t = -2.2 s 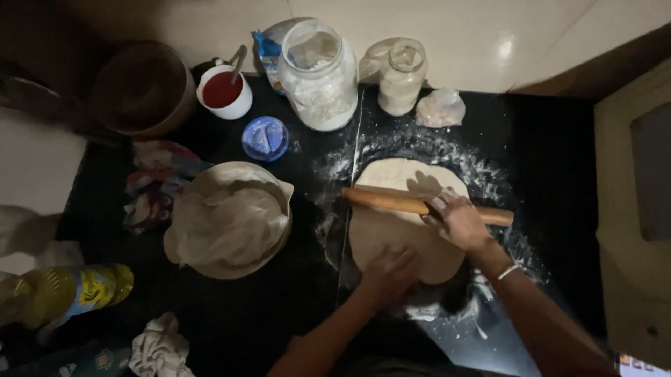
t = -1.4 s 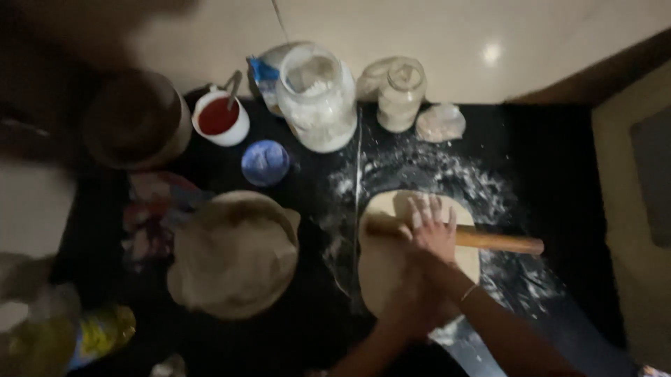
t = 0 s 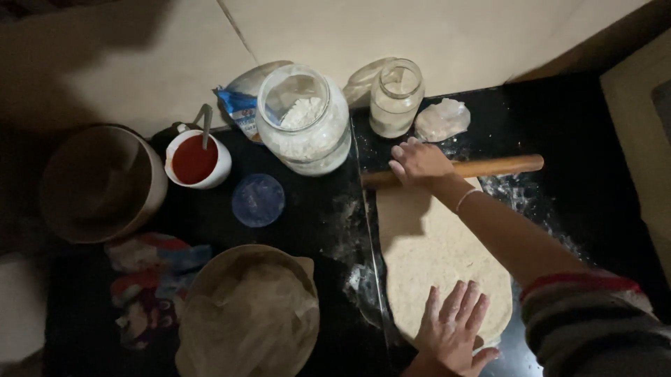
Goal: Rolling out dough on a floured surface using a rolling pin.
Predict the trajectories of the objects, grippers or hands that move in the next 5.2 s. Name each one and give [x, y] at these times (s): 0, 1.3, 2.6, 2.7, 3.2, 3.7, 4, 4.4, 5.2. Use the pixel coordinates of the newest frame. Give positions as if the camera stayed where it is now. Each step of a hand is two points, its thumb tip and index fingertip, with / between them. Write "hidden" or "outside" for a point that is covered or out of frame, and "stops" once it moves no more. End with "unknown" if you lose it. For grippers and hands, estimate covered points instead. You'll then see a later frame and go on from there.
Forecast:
wooden rolling pin: [453, 171] [489, 250] [496, 181] [496, 184] [500, 196] [470, 254] [480, 233] [481, 198] [463, 236]
flat sheet of dough: [442, 262] [452, 268] [454, 258] [454, 251] [414, 255] [433, 266] [433, 266] [433, 266] [427, 275]
left hand: [499, 350]/[486, 292] [502, 296]/[496, 288] [429, 230]/[397, 212] [427, 210]/[393, 197] [362, 250]/[348, 247] [412, 235]/[397, 209] [420, 180]/[413, 161] [428, 129]/[421, 133] [363, 231]/[362, 222]
right hand: [391, 162]/[400, 159] [471, 252]/[469, 227] [456, 157]/[468, 150] [460, 188]/[469, 163] [491, 217]/[504, 197] [454, 262]/[462, 235] [495, 218]/[510, 188] [524, 159]/[530, 153] [492, 260]/[505, 241]

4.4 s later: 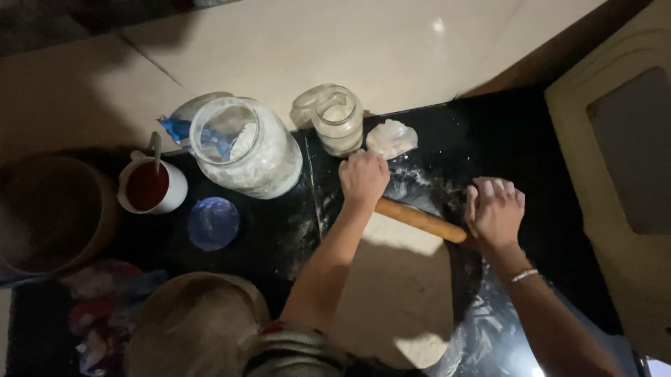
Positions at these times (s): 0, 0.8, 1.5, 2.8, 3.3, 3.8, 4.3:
wooden rolling pin: [434, 225] [417, 264] [467, 234] [387, 242] [399, 279] [399, 303] [405, 245]
flat sheet of dough: [396, 285] [382, 305] [386, 279] [396, 281] stops
left hand: [379, 161]/[373, 165] [309, 267]/[308, 258] [358, 241]/[345, 244] [339, 201]/[332, 196] [345, 269]/[333, 242] [347, 321]/[317, 289] [353, 218]/[335, 197]
right hand: [469, 188]/[475, 183] [441, 290]/[454, 270] [434, 284]/[454, 274] [417, 255]/[420, 233] [445, 297]/[454, 261] [465, 332]/[479, 298] [474, 229]/[483, 211]

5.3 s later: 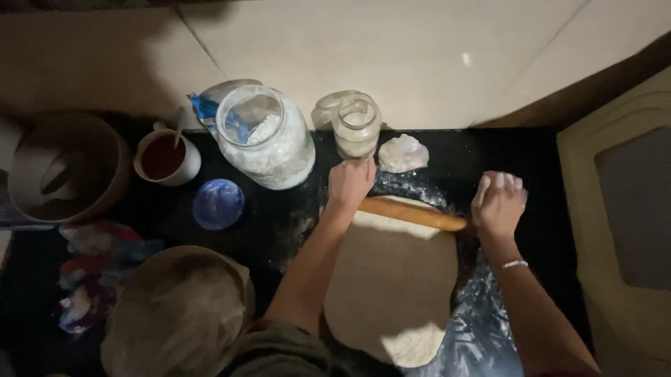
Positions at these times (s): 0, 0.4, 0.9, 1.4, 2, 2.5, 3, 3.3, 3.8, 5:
wooden rolling pin: [411, 215] [405, 252] [400, 276] [476, 300] [432, 237] [413, 268] [405, 307] [400, 324] [391, 355] [416, 344]
flat sheet of dough: [392, 281] [392, 281] [392, 281] [376, 272] [383, 284] [400, 275] stops
left hand: [372, 159]/[362, 179] [369, 248]/[349, 212] [389, 232]/[376, 204] [342, 211]/[328, 214] [352, 281]/[349, 286] [341, 244]/[335, 237] [369, 288]/[369, 261] [345, 279]/[344, 270] [335, 336]/[328, 319] [356, 362]/[352, 345]
right hand: [482, 178]/[486, 178] [446, 275]/[464, 243] [423, 302]/[428, 279] [490, 353]/[505, 333] [431, 275]/[450, 263] [434, 295]/[447, 273] [431, 353]/[449, 313] [463, 340]/[473, 314] outside/[445, 357] [470, 361]/[480, 338]

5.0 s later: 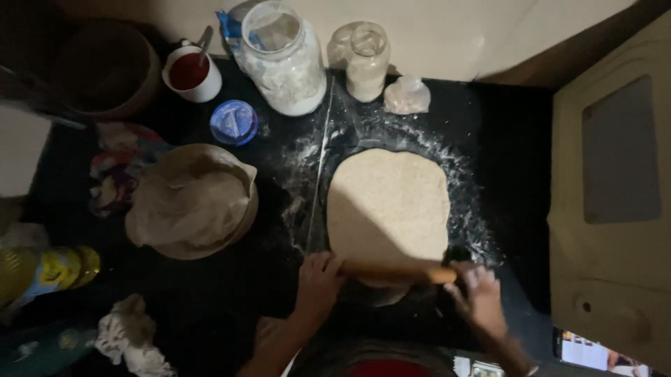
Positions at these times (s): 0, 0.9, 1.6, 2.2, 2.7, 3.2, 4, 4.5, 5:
wooden rolling pin: [398, 272] [390, 204] [393, 170] [394, 183] [390, 172] [394, 167] [390, 203] [386, 215] [389, 212]
left hand: [342, 274]/[340, 259] [343, 182]/[331, 157] [349, 130]/[337, 103] [347, 160]/[343, 132] [356, 147]/[346, 120] [352, 135]/[341, 106] [352, 168]/[342, 139] [352, 192]/[336, 161] [355, 180]/[338, 153]
right hand: [445, 288]/[458, 270] [437, 199]/[456, 170] [439, 140]/[464, 120] [434, 182]/[454, 154] [433, 171]/[455, 139] [429, 155]/[454, 125] [431, 192]/[451, 163] [425, 215]/[453, 183] [425, 211]/[455, 179]

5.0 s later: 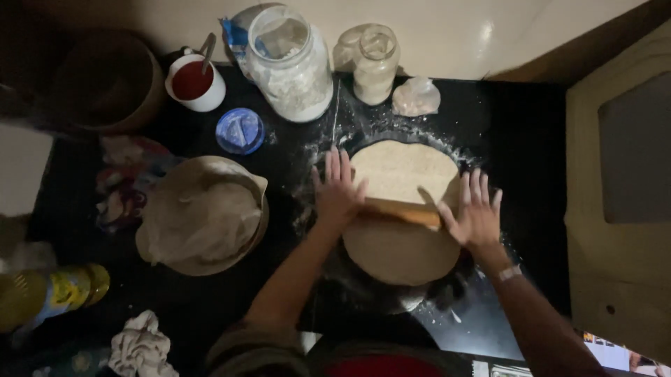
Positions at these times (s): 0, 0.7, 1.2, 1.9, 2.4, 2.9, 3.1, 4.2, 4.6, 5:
wooden rolling pin: [401, 213] [400, 229] [395, 255] [399, 258] [402, 307] [399, 296] [398, 299] [405, 262] [401, 255] [402, 301]
left hand: [364, 181]/[346, 154] [364, 177]/[345, 150] [360, 211]/[343, 182] [365, 249]/[348, 217] [350, 308]/[354, 293] [360, 272]/[344, 239] [358, 276]/[343, 243] [356, 217]/[342, 192] [356, 211]/[338, 182] [348, 293]/[340, 286]
right hand: [438, 210]/[467, 177] [447, 202]/[469, 174] [436, 241]/[464, 206] [441, 271]/[463, 235] [455, 325]/[452, 301] [437, 292]/[461, 256] [436, 290]/[460, 254] [451, 242]/[474, 215] [445, 229]/[474, 201] [444, 318]/[454, 297]

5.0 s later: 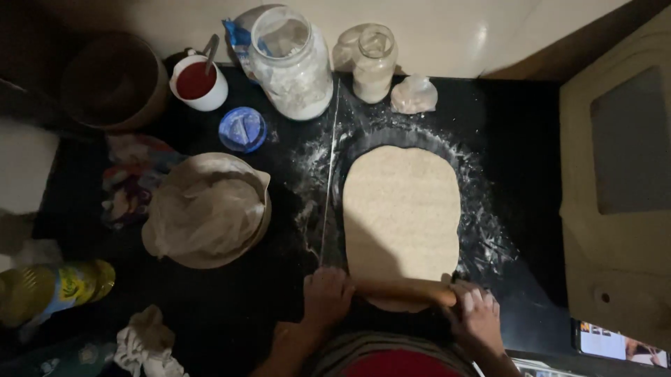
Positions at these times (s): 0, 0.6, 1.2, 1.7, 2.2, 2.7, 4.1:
wooden rolling pin: [403, 290] [404, 241] [405, 265] [407, 286] [402, 220] [399, 235] [406, 218]
left hand: [349, 282]/[342, 275] [355, 201]/[341, 178] [354, 227]/[345, 198] [359, 276]/[347, 243] [356, 202]/[342, 201] [350, 206]/[338, 180] [357, 203]/[345, 185]
right hand: [444, 307]/[454, 287] [452, 221]/[474, 195] [446, 258]/[467, 223] [445, 302]/[464, 267] [449, 225]/[457, 208] [451, 229]/[469, 199] [453, 236]/[467, 209]

